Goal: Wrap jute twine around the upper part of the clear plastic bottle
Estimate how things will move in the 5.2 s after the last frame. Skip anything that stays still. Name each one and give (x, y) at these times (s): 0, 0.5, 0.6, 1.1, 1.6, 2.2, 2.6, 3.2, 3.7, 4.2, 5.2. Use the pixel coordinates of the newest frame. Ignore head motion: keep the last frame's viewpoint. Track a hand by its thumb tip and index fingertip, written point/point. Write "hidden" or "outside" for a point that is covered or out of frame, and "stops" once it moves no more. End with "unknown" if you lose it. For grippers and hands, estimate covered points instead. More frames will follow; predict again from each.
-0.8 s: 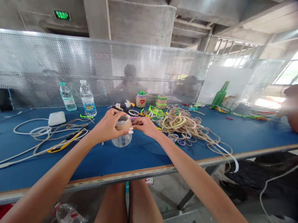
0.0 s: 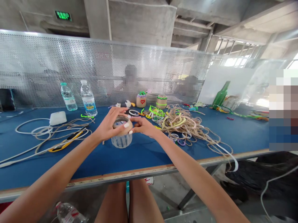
clear cut plastic bottle with twine wrap: (122, 134) (122, 134) (122, 134) (120, 135) (120, 136) (120, 136) (119, 135) (120, 133) (124, 126) stops
jute twine strand: (132, 129) (132, 128) (133, 127) (133, 129) (131, 129) (131, 129) (131, 128) (131, 127) (134, 124) stops
left hand: (127, 125)/(128, 109) (130, 131)/(125, 118) (127, 133)/(126, 119) (121, 133)/(127, 120) (123, 127)/(129, 116) (125, 134)/(128, 118) (120, 134)/(129, 120) (117, 112)/(119, 113) (128, 128)/(131, 109) (119, 127)/(132, 115) (123, 126)/(132, 112)
right hand: (128, 132)/(126, 124) (128, 131)/(128, 127) (130, 129)/(132, 127) (133, 129)/(136, 129) (127, 131)/(126, 128) (129, 130)/(133, 131) (132, 128)/(135, 129) (126, 130)/(124, 124) (130, 125)/(130, 122) (133, 124)/(135, 127) (132, 123)/(136, 125)

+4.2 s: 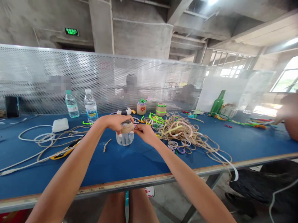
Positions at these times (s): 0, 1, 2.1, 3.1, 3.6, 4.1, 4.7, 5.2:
left hand: (120, 134)/(132, 122) (125, 134)/(133, 120) (134, 138)/(133, 123) (134, 120)/(140, 116) (137, 135)/(135, 123) (132, 137)/(134, 122) (128, 138)/(135, 123) (128, 137)/(134, 123)
right hand: (134, 131)/(136, 134) (133, 130)/(136, 132) (132, 135)/(130, 130) (133, 136)/(131, 130) (133, 137)/(132, 134) (134, 134)/(135, 132) (134, 134)/(138, 134) (135, 134)/(138, 134)

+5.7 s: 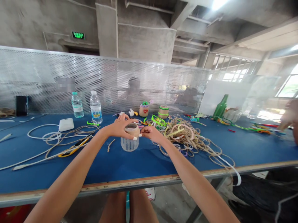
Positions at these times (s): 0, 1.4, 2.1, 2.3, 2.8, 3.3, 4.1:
right hand: (139, 135)/(142, 136) (141, 133)/(141, 135) (139, 133)/(139, 134) (139, 132)/(138, 134) (139, 132)/(139, 134) (138, 133)/(137, 135) (138, 132)/(136, 133)

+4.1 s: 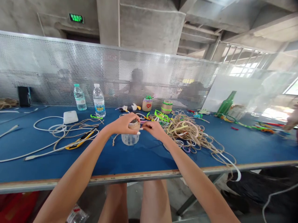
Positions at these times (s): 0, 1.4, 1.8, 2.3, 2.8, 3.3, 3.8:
left hand: (138, 133)/(139, 123) (134, 134)/(141, 123) (131, 134)/(142, 121) (137, 133)/(139, 120) (131, 133)/(141, 121) (130, 133)/(141, 124) (133, 134)/(140, 117)
right hand: (142, 128)/(140, 129) (140, 130)/(140, 134) (139, 131)/(139, 135) (138, 130)/(138, 133) (136, 131)/(140, 136) (137, 132)/(139, 136) (137, 131)/(139, 123)

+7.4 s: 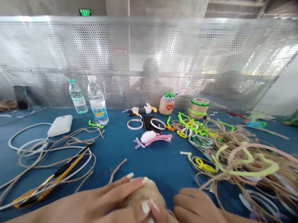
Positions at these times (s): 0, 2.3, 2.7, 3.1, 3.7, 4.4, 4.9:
clear cut plastic bottle with twine wrap: hidden (138, 216) (144, 180) (143, 189) (142, 193) (136, 182) (133, 187)
jute twine strand: hidden (152, 202) (164, 185) (165, 177) (158, 178) (156, 170) (160, 185)

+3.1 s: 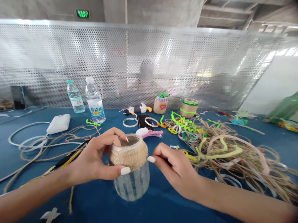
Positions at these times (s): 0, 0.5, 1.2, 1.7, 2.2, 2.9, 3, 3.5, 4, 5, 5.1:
clear cut plastic bottle with twine wrap: (131, 168) (130, 170) (126, 164) (123, 167) (126, 140) (127, 151) (129, 152) (127, 153) (127, 155) stops
jute twine strand: (149, 159) (144, 161) (143, 155) (145, 165) (145, 123) (140, 138) (142, 139) (142, 140) (141, 142) stops
left hand: (126, 167)/(115, 157) (131, 191)/(130, 167) (120, 169)/(118, 161) (125, 160)/(127, 128) (137, 130)/(123, 122) (131, 132)/(126, 130) (131, 135)/(126, 131) (129, 139)/(130, 131) (132, 155)/(134, 135) (128, 153)/(133, 136) (127, 153)/(134, 137)
right hand: (152, 156)/(159, 167) (146, 157)/(151, 167) (144, 153)/(149, 161) (137, 168)/(127, 163) (145, 122)/(160, 135) (134, 139)/(144, 153) (137, 137)/(146, 152) (135, 140)/(146, 154) (134, 142)/(144, 156) (135, 143)/(143, 153) (135, 142)/(144, 153)

